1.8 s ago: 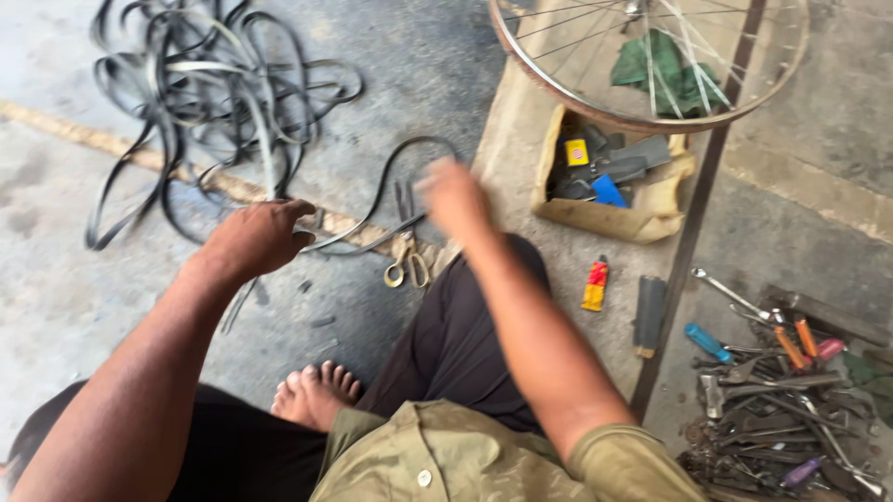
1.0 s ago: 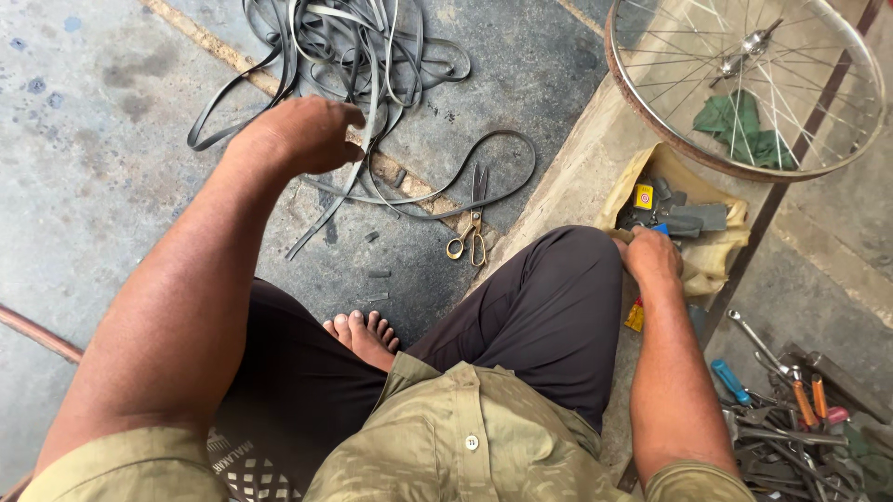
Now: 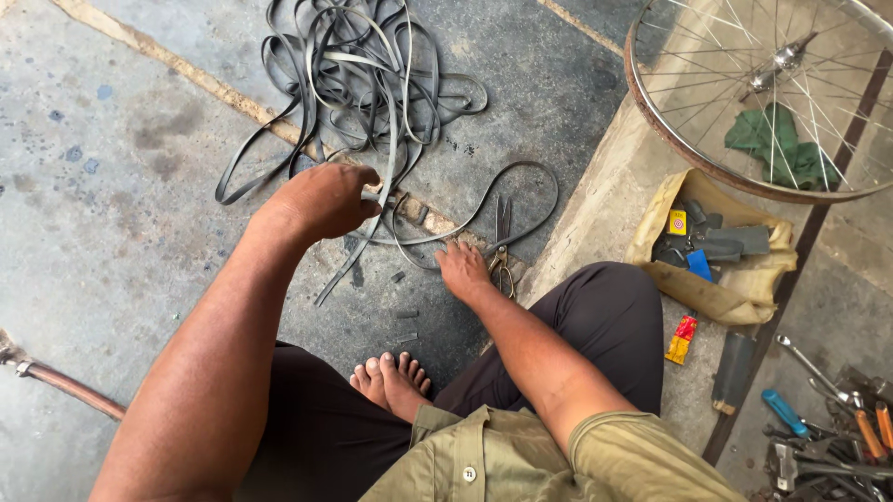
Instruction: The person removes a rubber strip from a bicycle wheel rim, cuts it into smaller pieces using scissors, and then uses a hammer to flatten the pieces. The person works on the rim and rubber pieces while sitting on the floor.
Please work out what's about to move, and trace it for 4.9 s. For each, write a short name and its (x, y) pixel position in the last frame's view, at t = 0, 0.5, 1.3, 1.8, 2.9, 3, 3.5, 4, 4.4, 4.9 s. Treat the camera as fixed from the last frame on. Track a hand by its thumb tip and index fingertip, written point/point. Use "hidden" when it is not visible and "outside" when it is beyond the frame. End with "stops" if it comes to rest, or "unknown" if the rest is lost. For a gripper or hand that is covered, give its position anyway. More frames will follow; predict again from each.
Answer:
long grey rubber strip: (453, 233) (451, 238) (490, 234) (441, 296) (488, 301) (483, 274) (419, 217) (497, 280) (471, 265) (467, 231)
left hand: (374, 210)/(374, 184) (381, 231)/(386, 211) (400, 243)/(391, 240) (430, 294)/(430, 286) (481, 286)/(491, 289) (464, 263)/(470, 270) outside (405, 253)/(417, 252) (454, 275)/(451, 283) (337, 225)/(347, 214)
right hand: (446, 262)/(443, 256) (433, 271)/(435, 266) (584, 241)/(585, 238) (505, 284)/(504, 259) (500, 285)/(484, 288) (502, 275)/(488, 279) (648, 237)/(651, 244) (544, 270)/(547, 261) (493, 263)/(498, 262) (598, 241)/(602, 241)

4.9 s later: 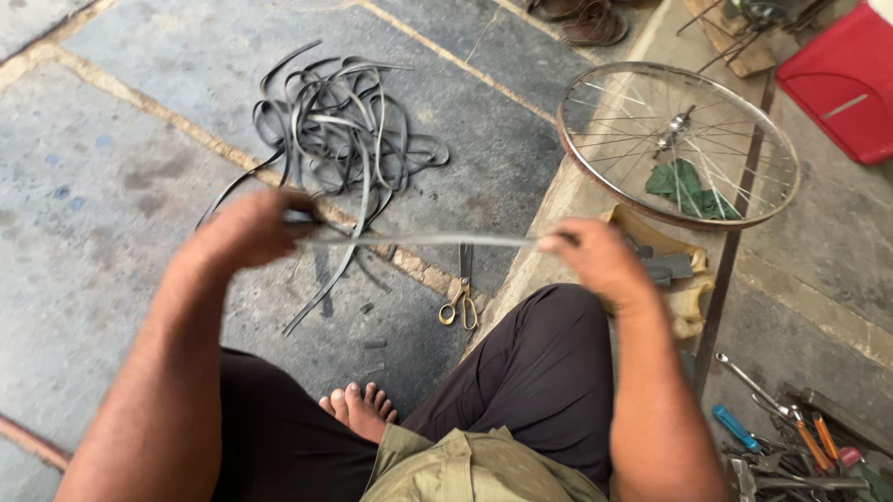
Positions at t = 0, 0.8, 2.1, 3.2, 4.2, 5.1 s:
long grey rubber strip: (426, 238) (427, 231) (464, 273) (459, 276) (458, 267) (455, 203)
left hand: (312, 231)/(321, 224) (344, 228)/(345, 234) (461, 278)/(454, 281) (457, 278)/(446, 279) (458, 272)/(449, 278) (181, 200)/(179, 192)
right hand: (536, 246)/(541, 248) (515, 242)/(521, 243) (480, 265)/(462, 265) (481, 271)/(474, 239) (468, 265)/(461, 267) (741, 187)/(745, 188)

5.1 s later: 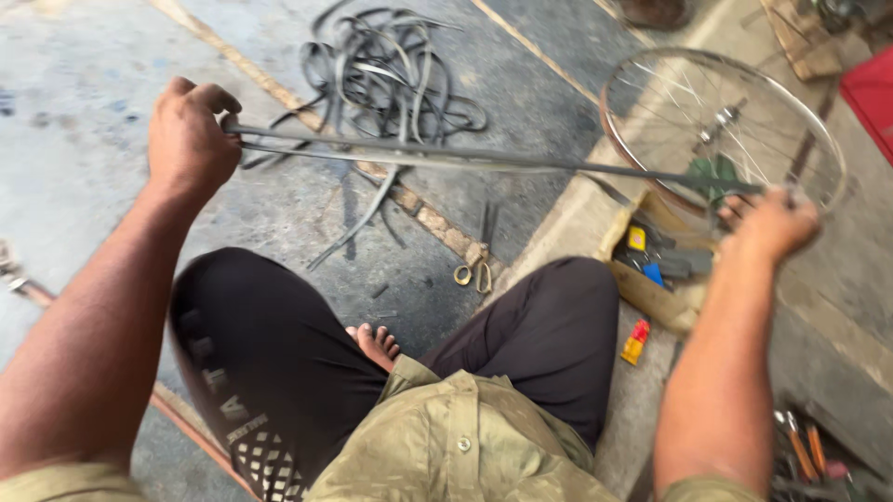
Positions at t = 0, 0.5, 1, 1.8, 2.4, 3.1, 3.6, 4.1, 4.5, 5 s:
long grey rubber strip: (488, 160) (476, 190) (398, 244) (493, 275) (449, 245) (458, 235) (470, 244) (499, 258) stops
brass-handled scissors: (480, 254) (480, 254) (480, 254) (480, 254) (481, 249) (473, 192) (644, 330) (613, 376) stops
grey sandpaper-wrapped wooden block: (680, 374) (680, 374) (680, 374) (680, 374) (680, 374) (680, 374) (680, 374) (680, 374) (674, 359) (583, 266)
left hand: (234, 119)/(233, 111) (198, 148)/(137, 95) (190, 267)/(179, 244) (484, 279)/(489, 291) (451, 233)/(457, 249) (458, 233)/(464, 248) (467, 247)/(475, 258) (496, 261)/(502, 273) (504, 263)/(512, 271) (500, 261)/(509, 246)
right hand: (778, 184)/(783, 186) (741, 203)/(738, 201) (536, 235)/(532, 231) (503, 270)/(496, 270) (485, 218)/(490, 219) (463, 193)/(487, 188) (621, 338)/(644, 332) (620, 360)/(636, 360) (668, 352)/(679, 354) (587, 261)/(576, 251)

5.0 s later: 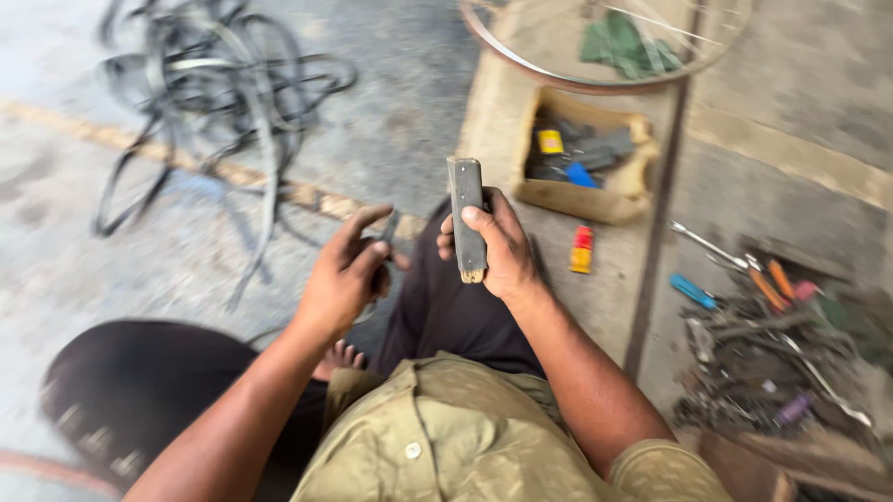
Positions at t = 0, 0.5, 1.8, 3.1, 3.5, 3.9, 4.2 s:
long grey rubber strip: (386, 237) (370, 232) (379, 241) (371, 246) (373, 239) (370, 250) (383, 245)
grey sandpaper-wrapped wooden block: (467, 219) (427, 230) (412, 241) (448, 197) (442, 235) (389, 263) (426, 197)
left hand: (383, 246)/(389, 224) (367, 237)/(373, 222) (376, 254)/(383, 239) (376, 263)/(388, 239) (370, 249)/(376, 230) (378, 257)/(381, 246) (375, 258)/(383, 245)
right hand: (474, 209)/(464, 199) (447, 214)/(423, 216) (417, 216)/(448, 157) (455, 182)/(487, 136) (452, 215)/(460, 160) (384, 253)/(413, 184) (421, 191)/(464, 135)

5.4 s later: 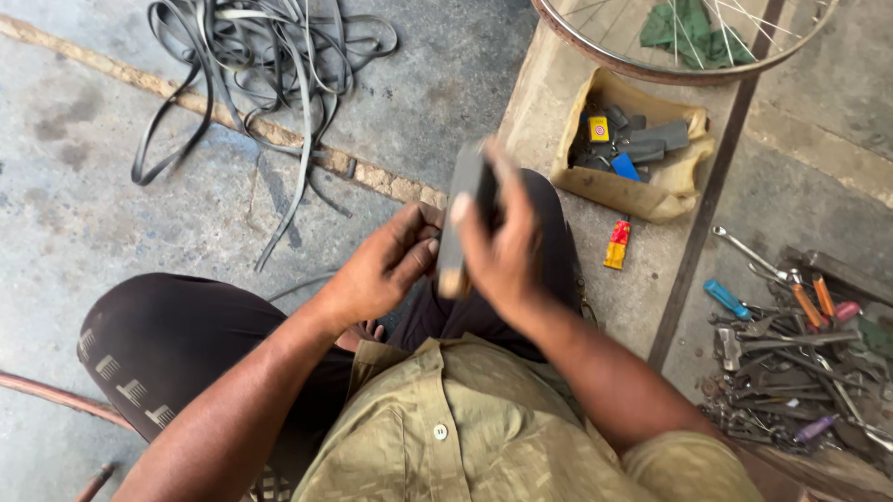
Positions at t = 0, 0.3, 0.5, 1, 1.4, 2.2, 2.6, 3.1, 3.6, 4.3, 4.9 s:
long grey rubber strip: (430, 234) (427, 229) (435, 239) (443, 244) (438, 236) (423, 229) (416, 206) (429, 210) (431, 217) stops
grey sandpaper-wrapped wooden block: (465, 220) (458, 269) (479, 196) (499, 177) (485, 188) (453, 257) (503, 200) (475, 209) (473, 209) (472, 200) (466, 199)
left hand: (435, 245)/(448, 230) (422, 241)/(437, 221) (439, 249)/(455, 228) (443, 250)/(458, 233) (440, 243)/(448, 230) (430, 242)/(443, 223) (409, 224)/(424, 186) (420, 230)/(431, 190) (422, 232)/(431, 200) (427, 225)/(430, 225) (428, 226)/(425, 227)
right hand: (463, 209)/(498, 151) (469, 240)/(505, 176) (475, 179)/(514, 127) (501, 162)/(543, 113) (486, 174)/(532, 120) (454, 232)/(488, 171) (522, 184)/(539, 126) (445, 214)/(465, 166) (444, 211)/(463, 173) stops

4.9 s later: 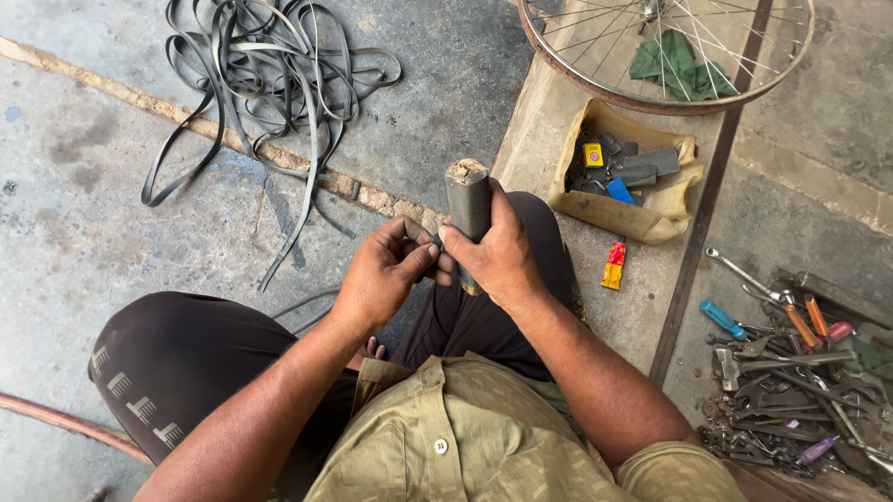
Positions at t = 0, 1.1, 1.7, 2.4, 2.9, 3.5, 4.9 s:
long grey rubber strip: (435, 243) hidden hidden hidden (406, 248) (439, 245) (453, 253)
grey sandpaper-wrapped wooden block: (469, 220) (437, 210) (441, 212) (467, 207) (474, 236) (471, 207) (503, 191)
left hand: (433, 246)/(430, 246) (409, 219)/(403, 222) (410, 218)/(407, 218) (417, 218)/(416, 214) (410, 238)/(412, 248) (441, 245)/(451, 237) (448, 253)/(461, 239)
right hand: (443, 230)/(463, 191) (420, 242)/(445, 195) (427, 239)/(449, 192) (448, 231)/(471, 187) (462, 241)/(507, 172) (471, 190)/(505, 140) (500, 178)/(540, 137)

